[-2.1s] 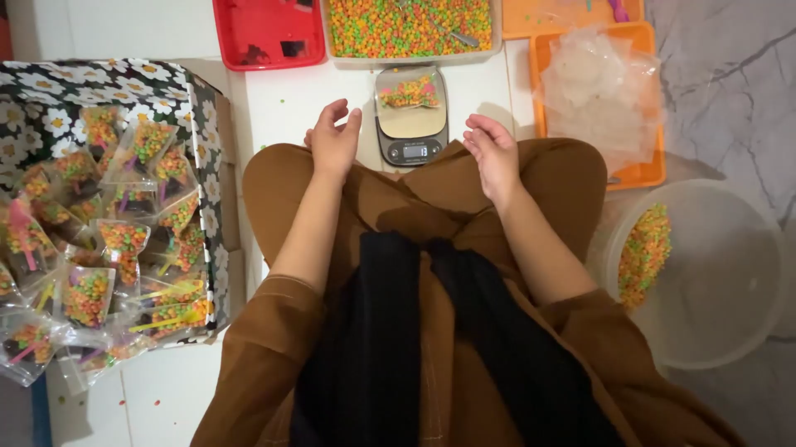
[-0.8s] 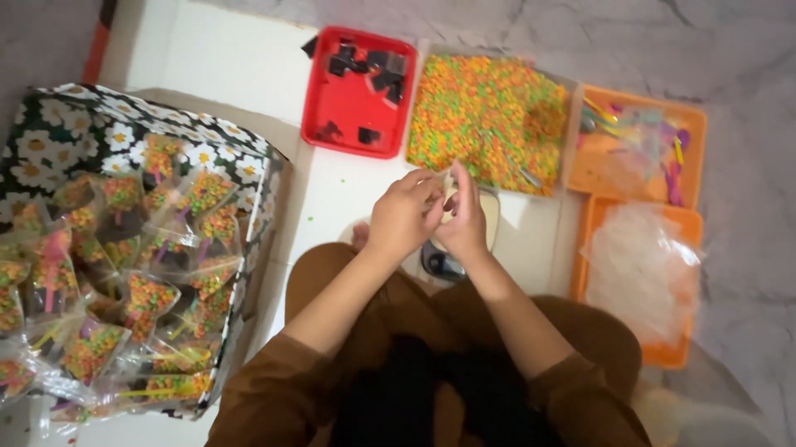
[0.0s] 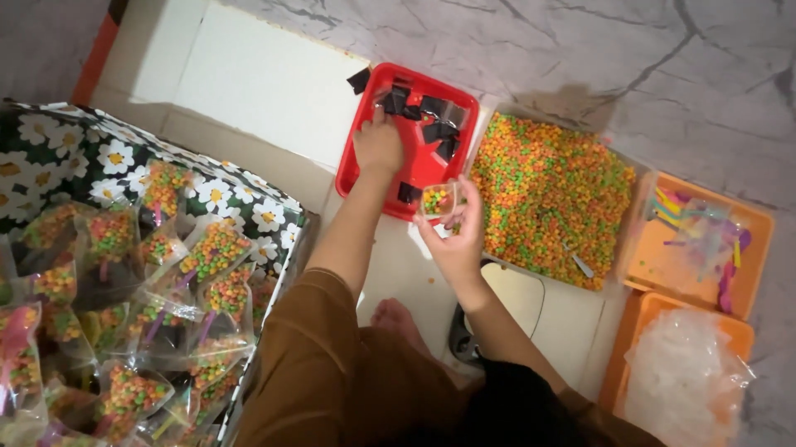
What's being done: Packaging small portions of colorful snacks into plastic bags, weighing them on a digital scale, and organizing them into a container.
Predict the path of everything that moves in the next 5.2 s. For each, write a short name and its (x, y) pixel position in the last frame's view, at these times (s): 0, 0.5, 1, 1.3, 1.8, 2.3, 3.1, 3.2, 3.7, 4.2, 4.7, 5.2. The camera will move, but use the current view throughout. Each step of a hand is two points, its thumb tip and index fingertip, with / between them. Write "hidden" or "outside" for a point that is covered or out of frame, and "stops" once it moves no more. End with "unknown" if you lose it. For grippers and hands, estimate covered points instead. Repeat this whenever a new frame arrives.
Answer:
clear zip bag of colorful snacks: (438, 202) (465, 232) (488, 371) (467, 399) (455, 417) (461, 418) (446, 433) (444, 440) outside (191, 341) (155, 317) (155, 317)
small dark sachet: hidden (464, 222) (512, 437) outside outside outside outside outside hidden hidden hidden hidden
left hand: (392, 135)/(388, 122) (455, 292)/(459, 245) outside outside/(464, 438) outside outside outside outside outside outside (76, 438)/outside outside
right hand: (416, 216)/(466, 176) (443, 251)/(493, 213) (474, 390)/(524, 363) (459, 442)/(511, 423) outside outside outside outside outside (374, 428)/(368, 397) (364, 419)/(355, 413) (364, 423)/(355, 419)

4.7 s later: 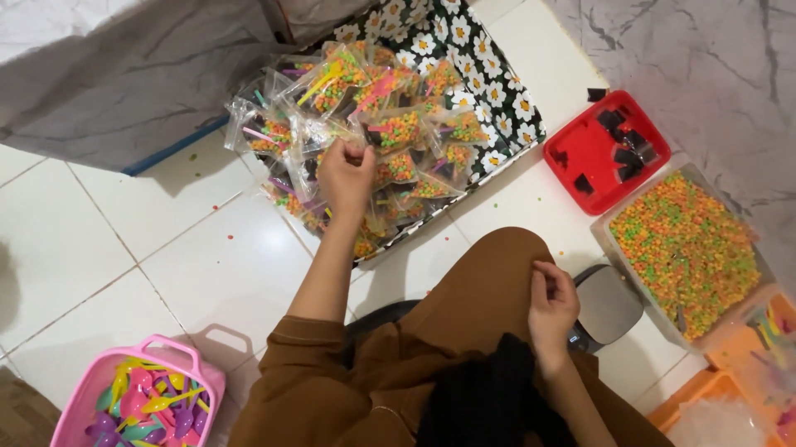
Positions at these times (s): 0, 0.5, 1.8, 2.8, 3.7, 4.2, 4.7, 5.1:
maroon plastic bowl: hidden hidden outside outside outside (761, 244) (748, 187) (758, 194)
pile of dark sachets: hidden hidden outside outside outside (725, 235) (698, 183) (687, 173)
left hand: (372, 152)/(358, 160) (373, 145)/(347, 143) (664, 393)/(669, 384) outside outside (631, 197)/(637, 200) (615, 186)/(625, 188) (619, 178)/(633, 180)
right hand: (535, 274)/(535, 264) (535, 275)/(534, 267) outside outside outside outside outside outside

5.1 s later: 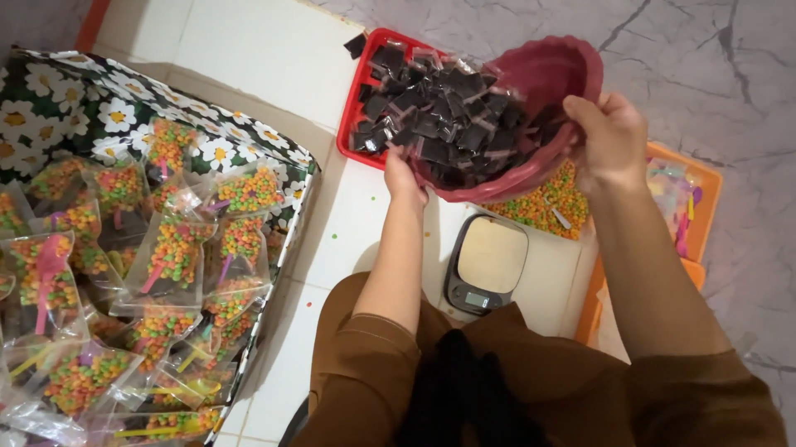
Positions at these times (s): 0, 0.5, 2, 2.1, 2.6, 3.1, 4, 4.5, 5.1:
maroon plastic bowl: (504, 120) (504, 107) (532, 130) (537, 138) (551, 157) (620, 250) outside outside outside
pile of dark sachets: (445, 114) (440, 111) (406, 114) stops
left hand: (396, 150)/(411, 142) (402, 150)/(422, 141) (407, 113)/(422, 120) (427, 113)/(426, 110) (504, 144)/(499, 111) (533, 216)/(535, 178) outside/(625, 443) outside/(584, 431) (637, 351)/(628, 331)
right hand: (576, 102)/(587, 110) (554, 84)/(565, 86) (607, 146)/(620, 138) (609, 185)/(619, 173) (563, 228)/(566, 210) (617, 297)/(627, 267) outside outside (627, 371)/(627, 361)

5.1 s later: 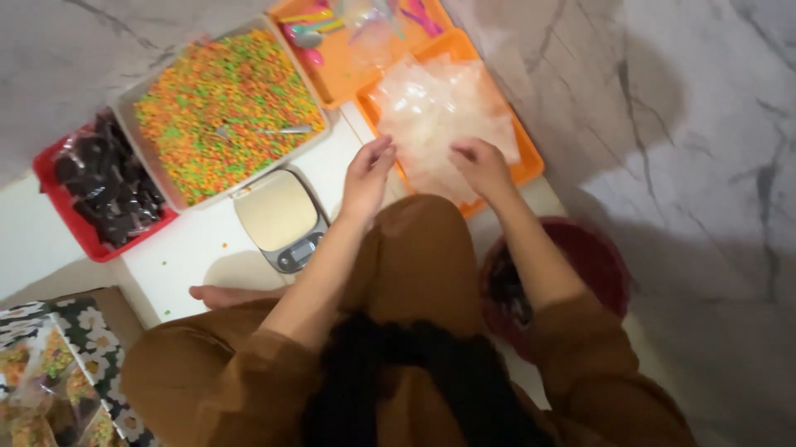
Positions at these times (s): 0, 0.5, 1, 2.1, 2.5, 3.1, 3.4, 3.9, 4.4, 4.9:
clear zip bag: hidden (449, 104) (343, 174) (286, 285) (273, 293) (259, 247) (256, 180) (259, 156) (254, 156) (255, 169)
bunch of empty clear bags: (371, 27) (371, 27) (371, 27) (371, 27) (371, 27) (371, 27) (371, 27) (382, 7) outside (476, 95)
left hand: (391, 148)/(387, 137) (320, 177)/(318, 166) (346, 166)/(331, 142) (299, 300)/(256, 249) (293, 326)/(231, 258) (282, 248)/(244, 222) (289, 181)/(243, 146) (287, 167)/(245, 131) (283, 161)/(241, 128) (283, 171)/(239, 137)
right hand: (453, 156)/(454, 146) (441, 97)/(443, 92) (362, 144)/(356, 142) (277, 300)/(279, 264) (282, 297)/(273, 267) (308, 209)/(299, 205) (397, 81)/(402, 74) (386, 35)/(412, 0) outside (492, 118)/(521, 90)

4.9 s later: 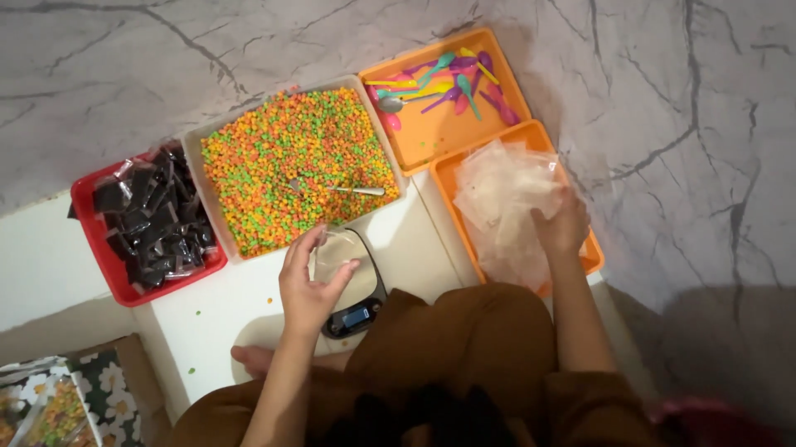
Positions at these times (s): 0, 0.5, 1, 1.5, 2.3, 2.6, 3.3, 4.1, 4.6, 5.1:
clear zip bag: (333, 258) (330, 253) (321, 249) (333, 260) (257, 238) (265, 242) (278, 230) (270, 233) (271, 226) (255, 233)
bunch of empty clear bags: (522, 189) (531, 203) stops
small pink plastic spoon: (393, 120) (387, 117) (380, 124) (271, 311) (185, 275) (188, 280) (209, 272) (196, 271) (184, 270) (170, 270)
metal spoon: (342, 189) (342, 189) (342, 189) (342, 189) (349, 170) (324, 169) (321, 186) (338, 193) (285, 207) (327, 188)
left hand: (359, 262)/(323, 225) (356, 262)/(317, 224) (349, 253)/(307, 221) (366, 274)/(310, 230) (292, 242)/(233, 225) (298, 240)/(245, 225) (309, 234)/(253, 217) (303, 232)/(243, 217) (306, 232)/(243, 213) (292, 228)/(227, 217)
right hand: (532, 210)/(562, 190) (397, 129)/(400, 130) (409, 136)/(411, 135) (346, 249)/(339, 230) (377, 171)/(376, 159) (339, 170)/(334, 162) (356, 161)/(342, 168) (370, 176)/(359, 179) (311, 190)/(306, 194) (360, 174)/(347, 175)

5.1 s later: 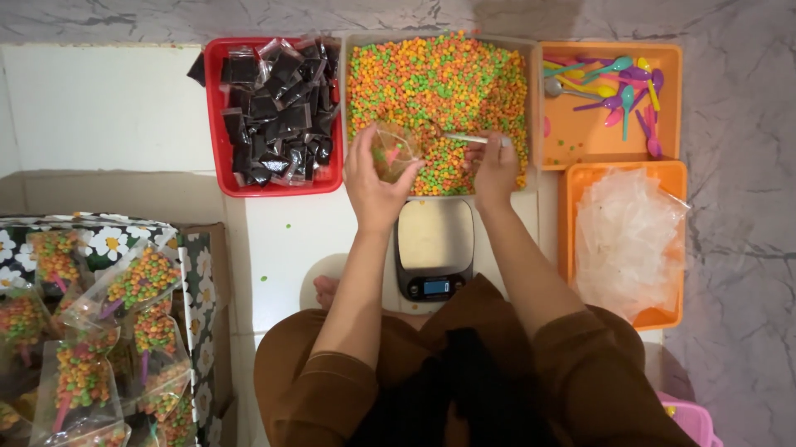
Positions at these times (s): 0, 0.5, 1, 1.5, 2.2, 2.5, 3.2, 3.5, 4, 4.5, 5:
clear zip bag: (393, 153) (401, 152) (389, 153) (393, 153) (400, 153) (402, 155) (478, 285) (485, 337) (428, 255) (423, 244) (423, 244)
small pink plastic spoon: (392, 156) (395, 161) (389, 154) (396, 150) hidden hidden hidden hidden (429, 261) (426, 250) (426, 250)
metal spoon: (458, 137) (474, 129) (478, 127) (482, 143) (491, 127) (462, 149) (505, 214) (505, 214) (505, 214) (505, 214) hidden
left hand: (428, 162)/(376, 125) (430, 167)/(386, 127) (427, 162)/(365, 123) (428, 162)/(375, 122) (431, 162)/(383, 119) (410, 170)/(400, 119) (523, 331)/(479, 238) (521, 377)/(495, 299) (407, 247)/(396, 247) (397, 227)/(364, 220) (328, 236)/(331, 229)
right hand: (497, 136)/(482, 132) (533, 119)/(510, 122) (513, 134)/(498, 133) (532, 143)/(513, 142) (548, 133)/(528, 130) (493, 159)/(527, 148) (483, 277)/(483, 273) (495, 320)/(494, 314) (506, 267)/(505, 254) (490, 258)/(488, 243) (490, 261)/(483, 248)

